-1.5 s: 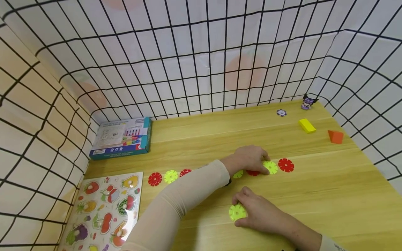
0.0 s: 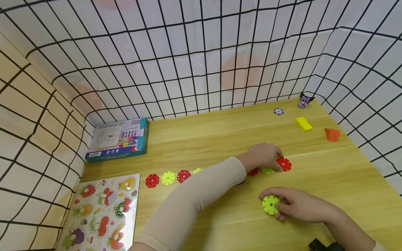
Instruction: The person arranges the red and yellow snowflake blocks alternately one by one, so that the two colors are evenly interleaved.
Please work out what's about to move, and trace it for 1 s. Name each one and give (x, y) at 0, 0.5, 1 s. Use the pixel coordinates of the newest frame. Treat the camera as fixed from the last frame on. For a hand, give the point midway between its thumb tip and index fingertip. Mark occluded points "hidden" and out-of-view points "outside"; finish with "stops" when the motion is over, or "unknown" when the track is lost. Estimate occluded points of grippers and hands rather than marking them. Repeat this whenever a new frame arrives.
yellow snowflake block: (271, 204) (303, 162) (299, 161)
right hand: (270, 201) (305, 159) (301, 158)

